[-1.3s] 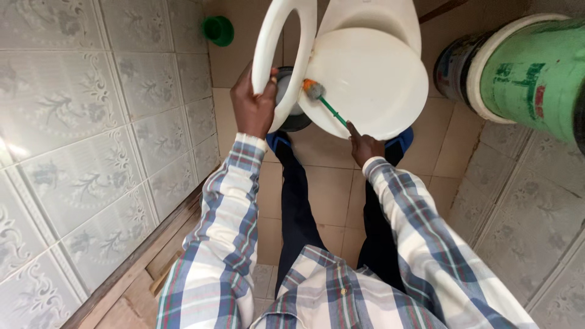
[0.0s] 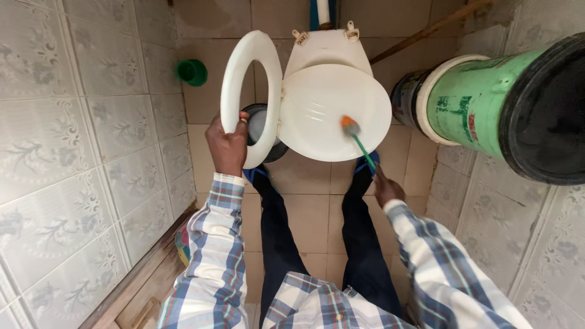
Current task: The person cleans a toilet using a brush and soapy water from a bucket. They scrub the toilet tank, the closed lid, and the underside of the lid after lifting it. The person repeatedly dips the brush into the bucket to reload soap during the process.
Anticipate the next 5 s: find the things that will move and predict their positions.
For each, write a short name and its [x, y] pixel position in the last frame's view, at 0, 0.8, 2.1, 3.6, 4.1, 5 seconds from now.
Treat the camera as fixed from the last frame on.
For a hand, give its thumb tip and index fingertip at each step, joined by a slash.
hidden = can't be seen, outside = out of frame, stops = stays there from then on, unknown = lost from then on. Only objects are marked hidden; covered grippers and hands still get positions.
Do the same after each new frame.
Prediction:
white toilet seat with hinged lid: [306, 106] [316, 104] [315, 96] [321, 103] [329, 105] [325, 94]
green-handled toilet brush with orange tip: [361, 146] [366, 142] [355, 145] [389, 127] [325, 94] [329, 161]
left hand: [240, 123]/[244, 117] [242, 120]/[245, 112] [248, 109]/[247, 103] [255, 114]/[258, 108] [265, 121]/[268, 115] [261, 123]/[262, 114]
right hand: [375, 179]/[376, 163] [376, 173]/[379, 158] [374, 176]/[375, 160] [394, 154]/[397, 150] [340, 121]/[338, 115] [343, 189]/[347, 174]

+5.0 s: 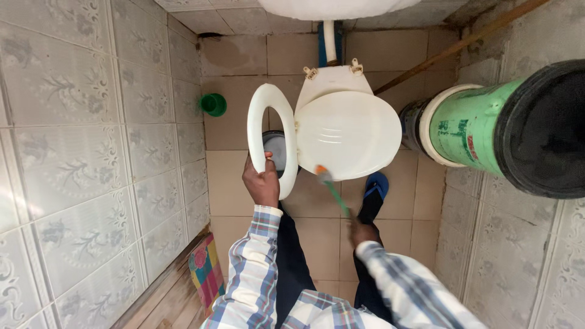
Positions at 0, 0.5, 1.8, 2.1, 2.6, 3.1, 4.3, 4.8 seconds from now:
white toilet seat with hinged lid: [322, 137] [323, 140] [328, 151] [327, 154] [327, 153] [328, 159] stops
green-handled toilet brush with orange tip: [335, 193] [413, 164] [316, 176] [391, 139] [326, 199] [374, 140] [370, 180] [383, 153]
left hand: [267, 164]/[268, 156] [267, 168]/[268, 162] [285, 202]/[286, 196] [269, 204]/[270, 200] [273, 199]/[273, 195] [276, 203]/[276, 199] [282, 204]/[282, 200] [284, 207]/[283, 202]
right hand: [350, 220]/[353, 204] [423, 196]/[427, 177] [339, 196]/[333, 182] [403, 171]/[404, 155] [340, 230]/[342, 216] [372, 171]/[374, 153] [379, 214]/[381, 197] [376, 184]/[384, 169]

